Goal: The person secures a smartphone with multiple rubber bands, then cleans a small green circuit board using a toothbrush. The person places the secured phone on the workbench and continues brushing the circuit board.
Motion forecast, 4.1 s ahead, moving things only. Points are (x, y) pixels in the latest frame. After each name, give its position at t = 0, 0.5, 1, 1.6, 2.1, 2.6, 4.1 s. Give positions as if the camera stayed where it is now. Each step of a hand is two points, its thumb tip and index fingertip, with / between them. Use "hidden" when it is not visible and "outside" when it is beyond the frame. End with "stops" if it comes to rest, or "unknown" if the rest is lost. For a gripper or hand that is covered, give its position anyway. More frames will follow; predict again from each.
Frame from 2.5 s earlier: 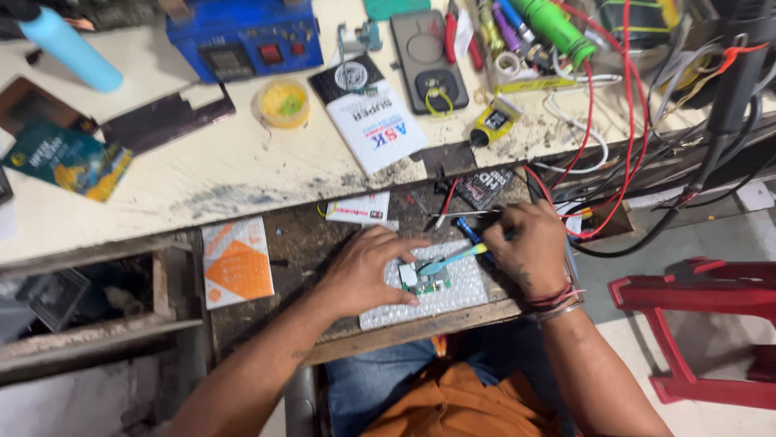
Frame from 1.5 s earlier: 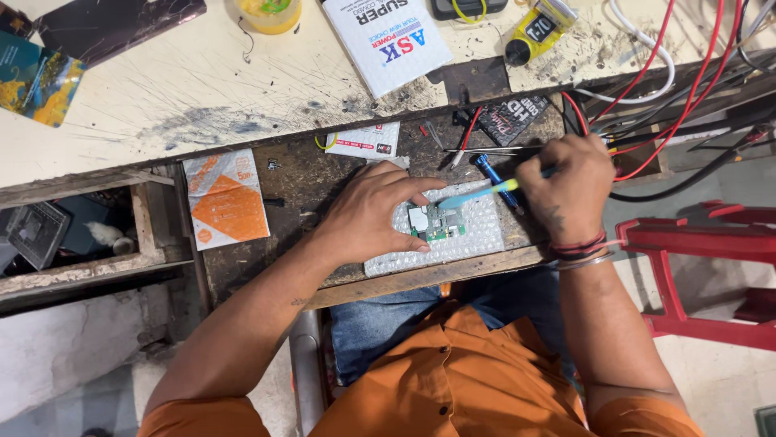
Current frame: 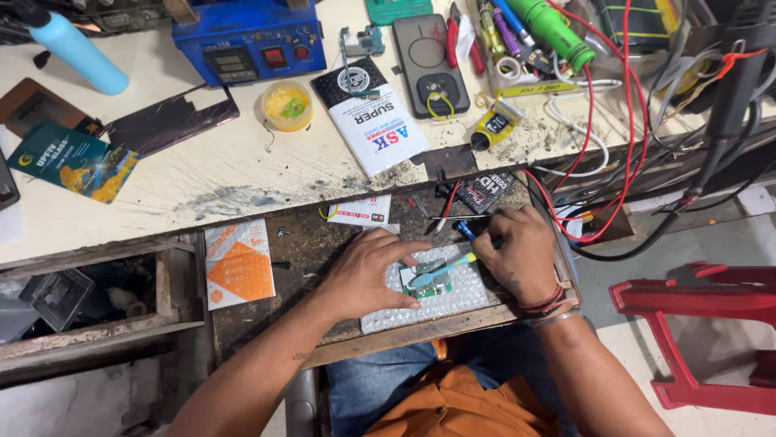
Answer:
blue and green toothbrush: (455, 265) (466, 253) (456, 257) (458, 249) (458, 253) (461, 248) (451, 255)
right hand: (491, 230)/(501, 233) (491, 229)/(500, 231) (487, 227)/(497, 229) (487, 222)/(497, 223) (485, 223)/(491, 211) (486, 224)/(492, 216) (486, 224)/(489, 222)

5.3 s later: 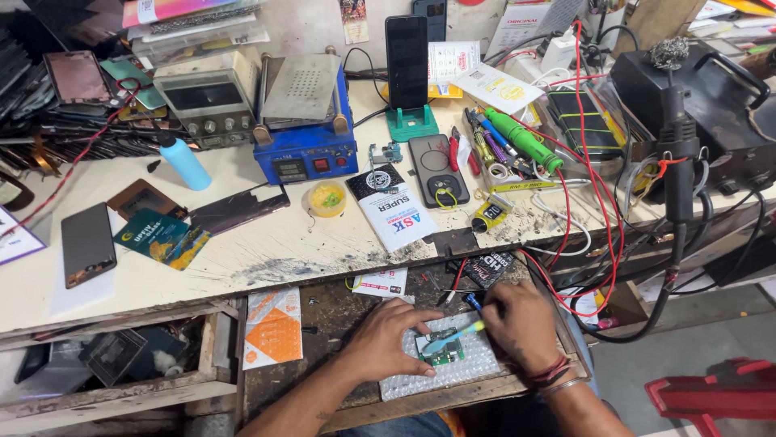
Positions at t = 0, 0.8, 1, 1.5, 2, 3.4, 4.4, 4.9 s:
blue and green toothbrush: (463, 333) (463, 331) (464, 332) (472, 323) (461, 336) (476, 325) (480, 330) (478, 342)
left hand: (427, 378)/(440, 316) (428, 378)/(441, 316) (428, 379)/(441, 316) (426, 379)/(440, 317) (426, 381)/(440, 320) (435, 381)/(446, 315) (431, 388)/(444, 323) (434, 393)/(446, 325)
right hand: (493, 302)/(496, 300) (494, 302)/(497, 300) (493, 303)/(496, 300) (493, 304)/(496, 302) (492, 306)/(495, 303) (497, 301)/(502, 294) (503, 310)/(505, 305) (510, 310)/(511, 308)

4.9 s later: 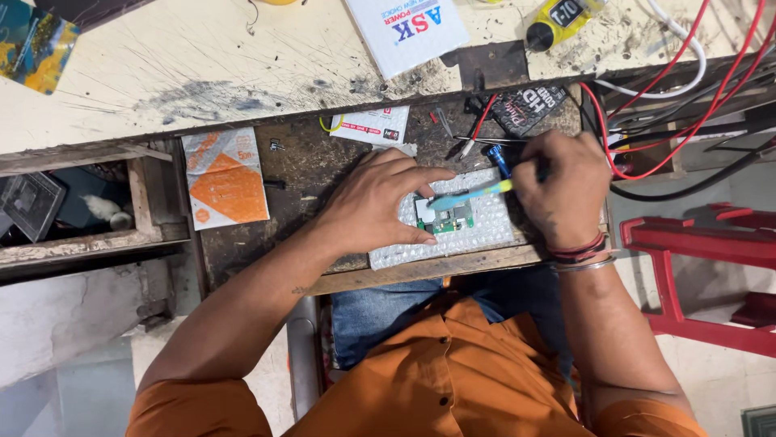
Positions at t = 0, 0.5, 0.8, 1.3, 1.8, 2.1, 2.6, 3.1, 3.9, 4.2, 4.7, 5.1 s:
blue and green toothbrush: (485, 192) (491, 190) (484, 195) (481, 202) (493, 183) (491, 181) (513, 240) (498, 373) (508, 209) (499, 202) (500, 194) (497, 191)
left hand: (426, 247)/(451, 173) (426, 247)/(451, 174) (427, 248)/(451, 174) (426, 247)/(451, 174) (426, 245)/(450, 174) (424, 244)/(451, 174) (426, 242)/(451, 171) (424, 244)/(449, 177) (422, 241)/(445, 183) (418, 236)/(439, 183) (424, 226)/(427, 178) (424, 225)/(426, 180)
right hand: (536, 157)/(538, 155) (530, 161)/(530, 157) (528, 162)/(529, 161) (525, 165)/(524, 163) (529, 159)/(529, 159) (544, 151)/(545, 152) (532, 203)/(560, 201) (512, 358)/(505, 334) (542, 228)/(533, 203) (546, 212)/(531, 194) (539, 209)/(527, 190) (536, 205)/(524, 187)

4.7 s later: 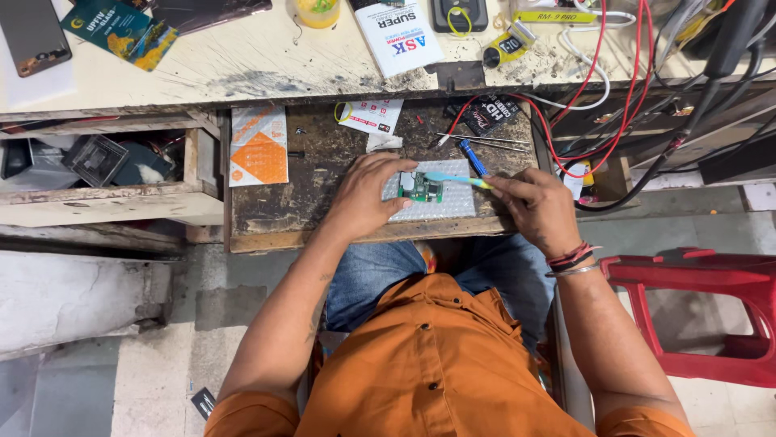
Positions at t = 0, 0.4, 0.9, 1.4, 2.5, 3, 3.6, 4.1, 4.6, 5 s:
blue and green toothbrush: (469, 181) (467, 179) (461, 185) (471, 178) (481, 204) (490, 232) (488, 223) (496, 212) (484, 222) (482, 215)
left hand: (409, 206)/(412, 165) (409, 204)/(411, 166) (410, 202)/(412, 165) (409, 204)/(412, 166) (415, 221)/(413, 176) (417, 238)/(417, 197) (415, 226)/(421, 181) stops
right hand: (500, 194)/(489, 177) (497, 190)/(487, 174) (495, 193)/(482, 178) (498, 195)/(489, 179) (514, 213)/(502, 196) (520, 240)/(507, 220) (516, 223)/(507, 203) (520, 223)/(510, 207) (513, 222)/(505, 206) (513, 217)/(499, 203)

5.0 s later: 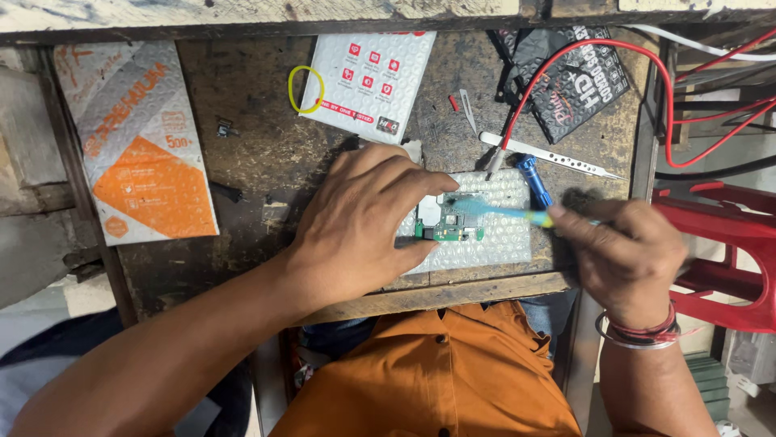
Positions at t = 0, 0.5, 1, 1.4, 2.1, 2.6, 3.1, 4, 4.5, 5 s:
blue and green toothbrush: (525, 215) (513, 218) (522, 205) (512, 216) (513, 208) (521, 203) (521, 211) (522, 222) (541, 208) (527, 219)
right hand: (570, 221)/(558, 207) (561, 220)/(545, 207) (561, 220)/(548, 208) (561, 222)/(541, 209) (557, 215)/(540, 206) (561, 220)/(543, 205) (566, 222)/(557, 206) (576, 232)/(564, 216) stops

